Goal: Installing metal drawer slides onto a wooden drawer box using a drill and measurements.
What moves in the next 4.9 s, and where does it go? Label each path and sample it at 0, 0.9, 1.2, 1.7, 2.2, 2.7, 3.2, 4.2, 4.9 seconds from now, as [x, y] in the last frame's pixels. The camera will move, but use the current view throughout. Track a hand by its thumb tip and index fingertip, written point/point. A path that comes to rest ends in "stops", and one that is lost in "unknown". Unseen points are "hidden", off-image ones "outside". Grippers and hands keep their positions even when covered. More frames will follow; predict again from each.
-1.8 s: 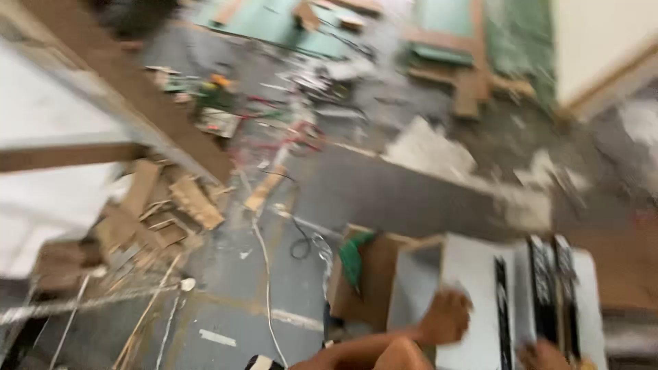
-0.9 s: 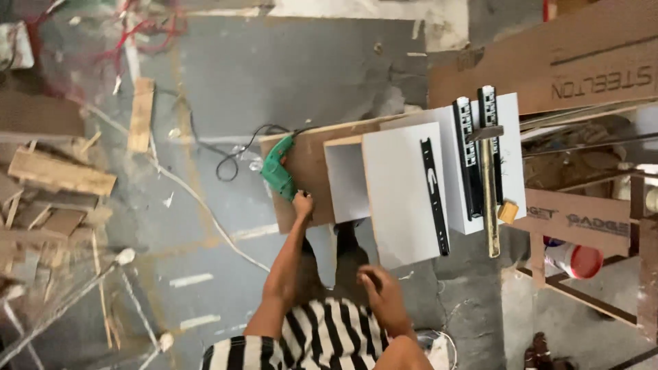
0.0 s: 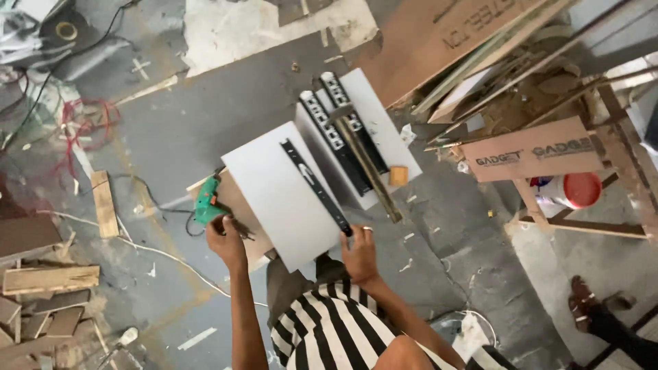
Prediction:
black metal drawer slide rail: [317, 188] [306, 213] [309, 202] [319, 174] stops
left hand: [227, 216]/[225, 214] [299, 232]/[288, 220] [316, 233]/[328, 215] [334, 211]/[336, 191] [338, 208]/[338, 188] [340, 208]/[340, 190] [339, 207]/[341, 189] stops
right hand: [342, 232]/[350, 222] [369, 159]/[366, 151] [380, 169]/[379, 165] [346, 247]/[347, 239] [352, 223]/[351, 219] [348, 213]/[346, 209] stops

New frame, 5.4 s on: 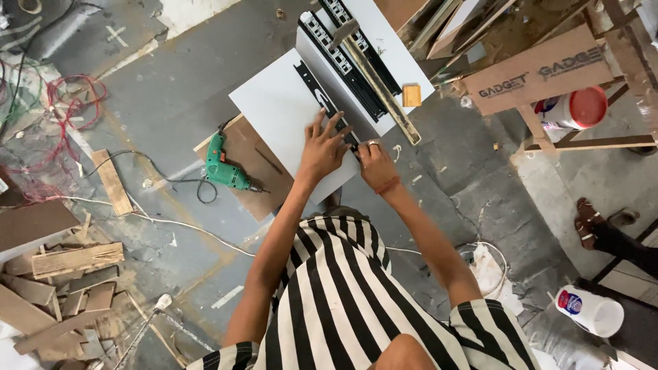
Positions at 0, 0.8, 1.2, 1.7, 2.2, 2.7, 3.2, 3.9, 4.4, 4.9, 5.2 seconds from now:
black metal drawer slide rail: [329, 111] [328, 111] [327, 111] [330, 115] [326, 129] [346, 125] [331, 117] [315, 110] stops
small dark spacer piece: hidden hidden hidden hidden hidden hidden [359, 179] [348, 170] stops
left hand: [348, 146]/[350, 130] [346, 148]/[350, 133] [347, 149]/[350, 133] [347, 155]/[350, 139] [382, 153]/[389, 145] [359, 153]/[368, 150] [343, 149]/[347, 134] [326, 141]/[326, 127] [308, 123]/[317, 112] stops
right hand: [360, 153]/[361, 146] [355, 153]/[359, 149] [354, 152]/[360, 153] [363, 166]/[358, 155] [352, 150]/[353, 146] [375, 172]/[380, 154] [350, 178]/[359, 164] [334, 164]/[342, 156] stops

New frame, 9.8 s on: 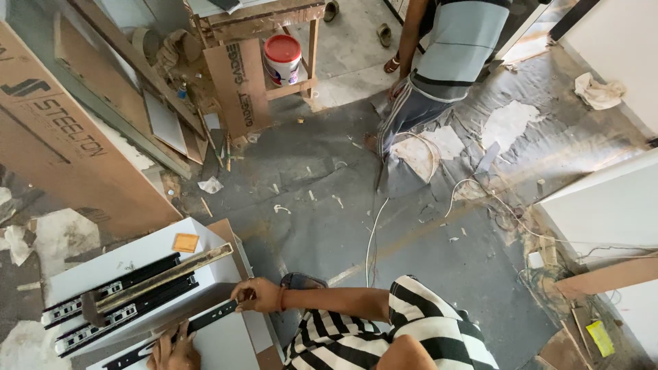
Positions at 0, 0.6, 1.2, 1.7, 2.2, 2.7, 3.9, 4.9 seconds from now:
black metal drawer slide rail: [171, 334] [185, 325] [190, 322] [192, 322] [194, 322] [187, 325] [192, 324] [193, 316]
small dark spacer piece: [246, 294] [255, 288] hidden hidden hidden [268, 281] [260, 291] [275, 293]
left hand: [194, 337]/[188, 323] [198, 331]/[196, 317] [202, 322]/[196, 311] [205, 322]/[200, 311] [207, 322]/[200, 312] [205, 326]/[203, 314] [206, 327]/[204, 313] [208, 318]/[207, 304]
right hand: [236, 312]/[232, 301] [247, 303]/[242, 296] [252, 286]/[247, 284] [251, 289]/[248, 286] [254, 288]/[251, 285] [264, 286]/[256, 280] [250, 303]/[247, 291] [269, 305]/[267, 294]

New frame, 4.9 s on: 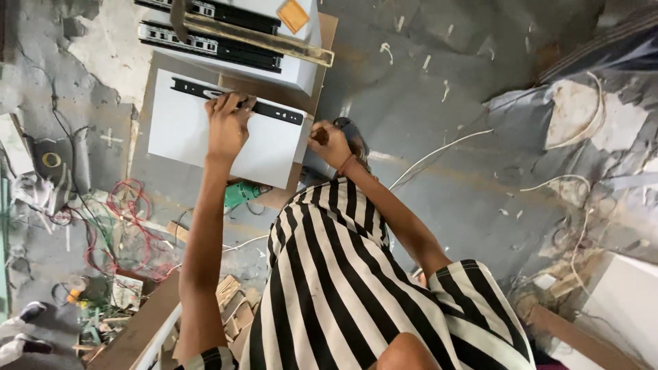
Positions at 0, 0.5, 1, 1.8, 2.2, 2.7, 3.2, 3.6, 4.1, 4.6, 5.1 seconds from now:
black metal drawer slide rail: [237, 101] [238, 97] [239, 99] [239, 98] [240, 98] [236, 100] [240, 99] [239, 115] [221, 122] stops
small orange block: [293, 15] [293, 15] [293, 15] [293, 15] [293, 15] [293, 15] [293, 15] [293, 15] [272, 33] [311, 40] [279, 107]
small dark spacer piece: [320, 136] [320, 125] [317, 127] [315, 126] [315, 127] [312, 128] [316, 125] [330, 112] hidden hidden hidden
left hand: [250, 114]/[256, 99] [250, 110]/[256, 96] [249, 111]/[256, 97] [250, 110]/[256, 96] [250, 110]/[256, 98] [243, 113]/[250, 102] [242, 119]/[251, 106] [244, 143]/[251, 120] [271, 207]/[257, 188] [263, 163]/[257, 144] [256, 149]/[242, 129]
right hand: [307, 141]/[312, 131] [307, 128]/[309, 114] [298, 123]/[302, 111] [298, 124]/[302, 111] [298, 125]/[302, 112] [295, 125]/[298, 111] [300, 126]/[303, 116] [314, 106]/[314, 94] [267, 49]/[273, 12] [302, 64]/[311, 39] [278, 118]/[277, 94]

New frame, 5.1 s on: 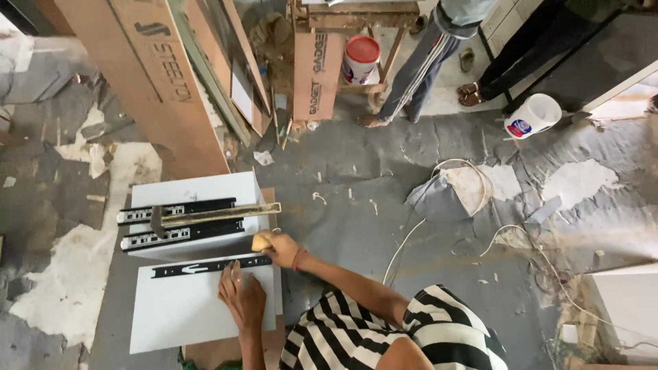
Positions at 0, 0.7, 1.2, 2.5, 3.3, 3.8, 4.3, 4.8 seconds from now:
black metal drawer slide rail: [212, 266] [212, 266] [211, 267] [233, 262] stops
small orange block: [261, 243] [256, 250] [253, 253] [271, 251] stops
left hand: [251, 276]/[237, 262] [257, 276]/[238, 261] [254, 276]/[236, 260] [263, 269]/[263, 247] [271, 266]/[264, 248] stops
right hand: [263, 251]/[258, 232] [260, 258]/[254, 242] [260, 258]/[254, 246] [282, 254]/[278, 246] [281, 256]/[279, 247] [281, 256]/[278, 248] [280, 257]/[278, 248] [295, 247]/[289, 244]

